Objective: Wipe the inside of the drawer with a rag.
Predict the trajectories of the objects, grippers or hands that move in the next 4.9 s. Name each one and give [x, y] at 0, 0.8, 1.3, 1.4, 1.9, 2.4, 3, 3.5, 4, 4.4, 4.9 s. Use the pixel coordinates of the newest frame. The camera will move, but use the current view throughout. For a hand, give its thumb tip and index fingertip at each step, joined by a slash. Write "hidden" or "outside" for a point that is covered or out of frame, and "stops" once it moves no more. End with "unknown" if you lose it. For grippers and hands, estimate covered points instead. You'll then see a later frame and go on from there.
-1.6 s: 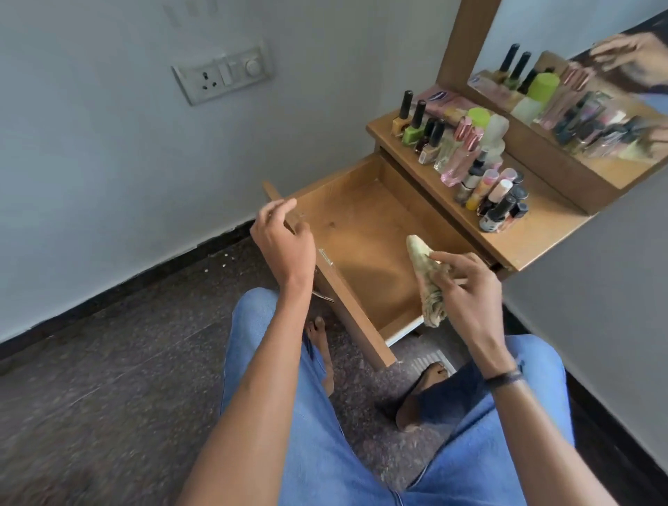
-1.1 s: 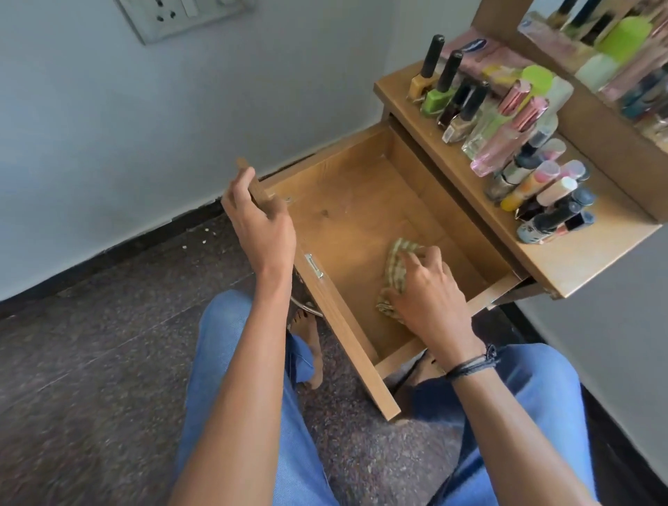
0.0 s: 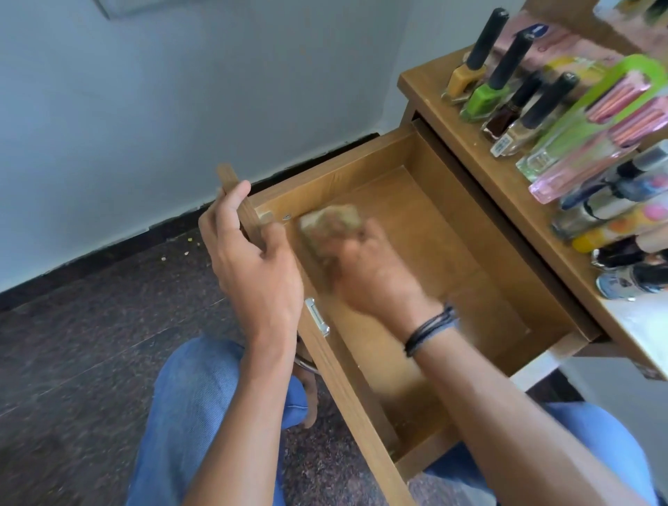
green striped rag: [329, 224] [309, 228] [384, 190] [380, 191] [317, 262] [402, 236] [362, 323] [368, 342] [454, 284] [401, 328] [422, 276]
left hand: [265, 229]/[251, 183] [266, 232]/[216, 186] [264, 233]/[214, 186] [265, 232]/[216, 185] [265, 230]/[220, 184] stops
right hand: [335, 253]/[314, 230] [315, 242]/[297, 215] [394, 200]/[385, 188] [398, 196]/[389, 186] [327, 286]/[313, 268] [399, 236]/[398, 212] [390, 369]/[345, 326] [401, 380]/[371, 365] [470, 310]/[459, 292] [432, 366]/[412, 342] [435, 311]/[424, 283]

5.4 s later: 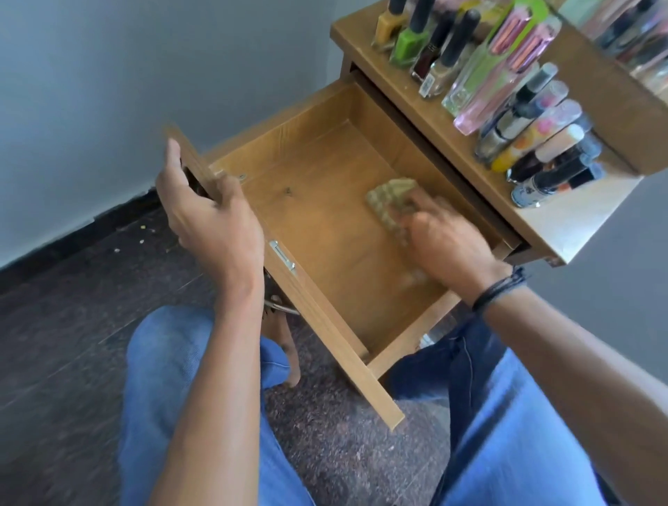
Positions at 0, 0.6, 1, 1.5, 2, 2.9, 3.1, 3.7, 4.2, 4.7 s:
green striped rag: [390, 202] [340, 279] [406, 221] [342, 276] [288, 214] [333, 144] [332, 141] [311, 155] [334, 138] [305, 181]
right hand: [408, 232]/[386, 213] [368, 297]/[336, 280] [427, 249]/[399, 221] [375, 303]/[357, 297] [307, 239]/[265, 218] [349, 153]/[326, 133] [345, 163]/[326, 133] [328, 175]/[307, 160] [355, 161]/[346, 131] [304, 203]/[313, 177]

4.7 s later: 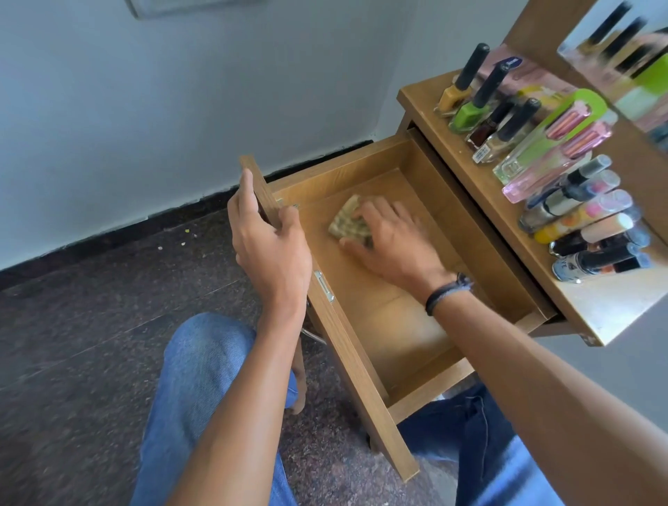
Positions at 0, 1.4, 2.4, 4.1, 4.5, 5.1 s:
green striped rag: [351, 220] [334, 209] [440, 309] hidden hidden hidden
right hand: [346, 240]/[358, 217] [334, 224]/[335, 199] [472, 308]/[438, 300] unknown

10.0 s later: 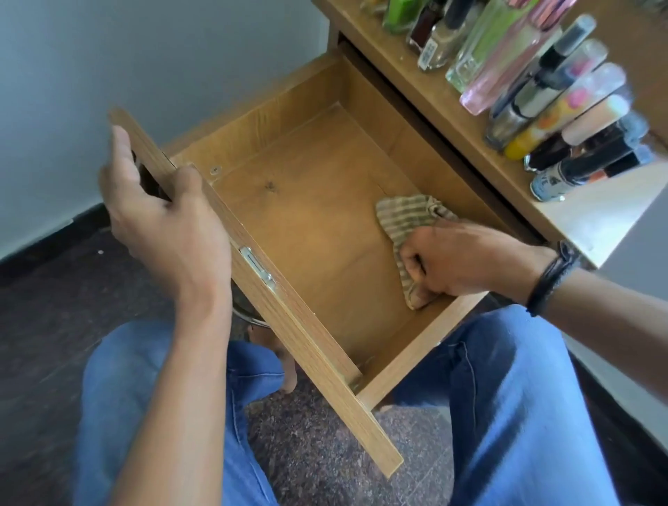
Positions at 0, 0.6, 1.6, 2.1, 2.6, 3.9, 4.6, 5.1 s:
green striped rag: [409, 230] [383, 234] [318, 160] [313, 165] [260, 173] [558, 338] outside outside
left hand: [183, 174]/[117, 130] [181, 175]/[112, 128] [185, 176]/[112, 127] [183, 177]/[110, 125] [186, 176]/[118, 129] [458, 293]/[428, 265] [584, 363]/[626, 255] outside
right hand: [410, 309]/[421, 283] [419, 278]/[388, 234] [326, 209]/[308, 157] [316, 208]/[306, 162] [254, 227]/[232, 183] outside/[547, 257] outside outside

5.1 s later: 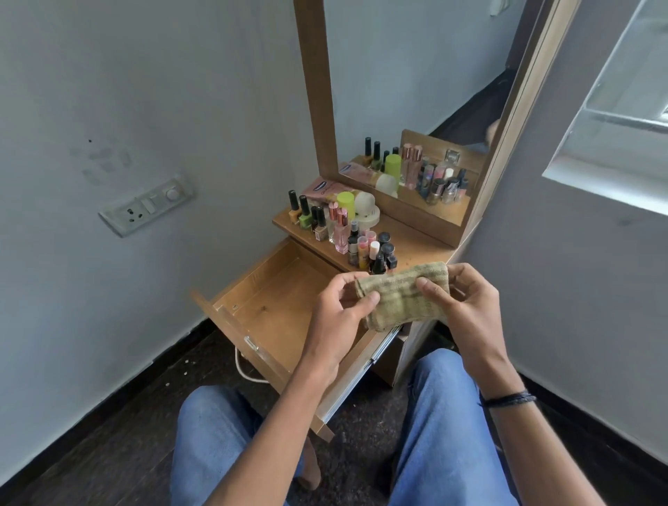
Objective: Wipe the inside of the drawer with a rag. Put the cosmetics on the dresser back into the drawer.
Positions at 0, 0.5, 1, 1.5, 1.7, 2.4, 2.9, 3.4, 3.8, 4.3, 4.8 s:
green striped rag: [404, 296] [438, 227] [417, 244] stops
black-capped nail polish bottle with white label: [378, 266] [378, 266] [378, 266] [378, 266] [378, 266] [377, 271] [343, 289] [305, 289] [316, 279] stops
small brown nail polish bottle with black cap: [390, 264] [390, 264] [390, 264] [390, 264] [390, 264] [389, 270] [356, 291] [332, 293] [331, 289] [331, 292] [313, 350]
left hand: [375, 295]/[371, 274] [425, 199]/[410, 175] [394, 214]/[398, 198] [354, 223]/[353, 211] [353, 262]/[350, 251] [383, 282]/[374, 274] [349, 303]/[343, 289] [314, 295]/[308, 290] [312, 290]/[317, 278] [310, 292]/[313, 275] [280, 321]/[292, 313]
right hand: [418, 282]/[428, 278] [454, 232]/[463, 233] [436, 243]/[449, 249] [428, 253]/[435, 256] [396, 277]/[399, 264] [389, 279]/[394, 266] [358, 302]/[351, 286] [329, 298]/[328, 291] [328, 296]/[326, 295] [327, 297]/[327, 294] [315, 359]/[307, 357]

